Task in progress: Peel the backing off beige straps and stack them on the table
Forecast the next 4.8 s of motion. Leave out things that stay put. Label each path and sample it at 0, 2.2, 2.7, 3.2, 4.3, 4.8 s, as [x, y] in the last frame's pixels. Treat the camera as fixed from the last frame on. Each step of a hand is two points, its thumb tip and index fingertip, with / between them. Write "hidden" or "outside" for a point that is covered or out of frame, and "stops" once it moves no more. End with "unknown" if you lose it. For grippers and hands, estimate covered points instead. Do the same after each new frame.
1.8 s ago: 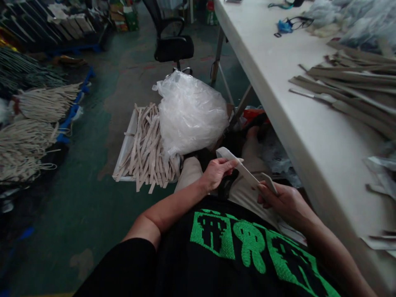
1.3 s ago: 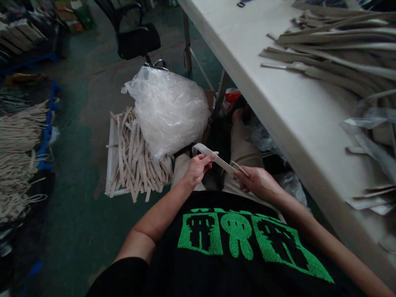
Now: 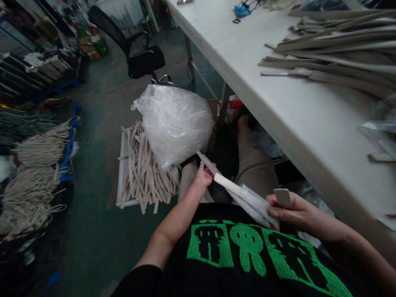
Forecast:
beige strap: [230, 186] [108, 188] hidden hidden hidden hidden
beige strap: [283, 200] hidden hidden [306, 167] [362, 234] [357, 231]
clear plastic sleeve: [251, 202] [95, 168] hidden hidden hidden hidden
left hand: [202, 158]/[210, 160] [107, 181]/[111, 167] unknown

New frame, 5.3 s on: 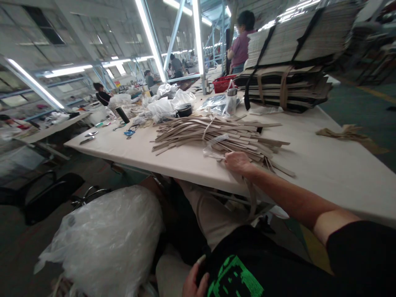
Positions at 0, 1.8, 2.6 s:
beige strap: [252, 196] [225, 168] [171, 237]
clear plastic sleeve: [215, 150] [213, 154] [155, 267]
right hand: [224, 161]/[228, 161] [222, 151]/[215, 149] [165, 255]/[173, 256]

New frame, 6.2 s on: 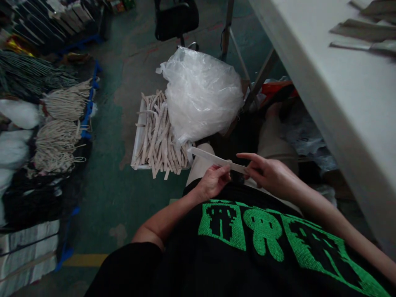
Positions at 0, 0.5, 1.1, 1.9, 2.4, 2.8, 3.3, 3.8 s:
beige strap: [230, 165] [229, 160] [235, 160] [241, 158] [239, 160] [245, 170] [218, 189] [224, 186]
clear plastic sleeve: [204, 154] [209, 151] [216, 150] [223, 150] [227, 154] [240, 167] [215, 186] [222, 190]
left hand: [230, 165]/[227, 166] [234, 162]/[232, 162] [246, 165]/[244, 164] [249, 162]/[244, 161] [249, 166]/[244, 167] [233, 155]/[241, 156] [193, 129]/[197, 128] [230, 146]/[230, 154]
right hand: [245, 170]/[234, 157] [246, 167]/[236, 153] [256, 168]/[247, 156] [261, 172]/[253, 157] [265, 172]/[251, 175] [279, 174]/[269, 178] [265, 154]/[249, 159] [243, 125]/[230, 128]

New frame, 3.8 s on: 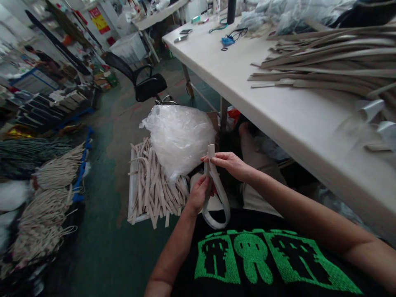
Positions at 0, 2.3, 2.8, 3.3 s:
right hand: [210, 159]/[203, 161] outside outside/[389, 169] outside/[358, 173]

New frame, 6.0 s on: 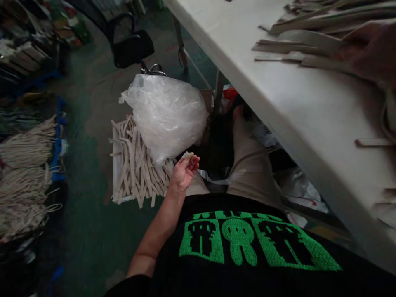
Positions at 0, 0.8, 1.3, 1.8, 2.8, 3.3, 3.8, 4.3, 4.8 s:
beige strap: hidden [201, 157] [210, 152] [214, 148] [222, 138] [196, 164] [196, 168] [190, 166] [176, 173]
clear plastic sleeve: [210, 179] [187, 170] [195, 168] [200, 165] [166, 161] [162, 158] [158, 158] [165, 159] [139, 169]
left hand: [190, 155]/[191, 155] [196, 176]/[195, 179] unknown

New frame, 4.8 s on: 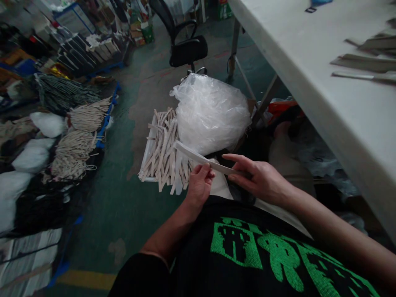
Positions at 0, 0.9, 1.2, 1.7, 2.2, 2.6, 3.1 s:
beige strap: [220, 167] [240, 175] [247, 177] [242, 172] [256, 176] [263, 171] [265, 204]
clear plastic sleeve: [189, 153] [214, 165] [218, 166] [227, 164] [245, 170] [254, 168] [271, 211]
left hand: [208, 161]/[205, 167] [234, 173]/[231, 175] [242, 175]/[239, 175] [261, 181]/[259, 181] [257, 175]/[252, 178] [259, 172]/[265, 175] [225, 141]/[229, 140]
right hand: [233, 175]/[223, 159] [251, 181]/[243, 167] [261, 182]/[253, 169] [271, 185]/[263, 176] [269, 182]/[251, 181] [278, 177]/[263, 176] [394, 211]/[347, 215]

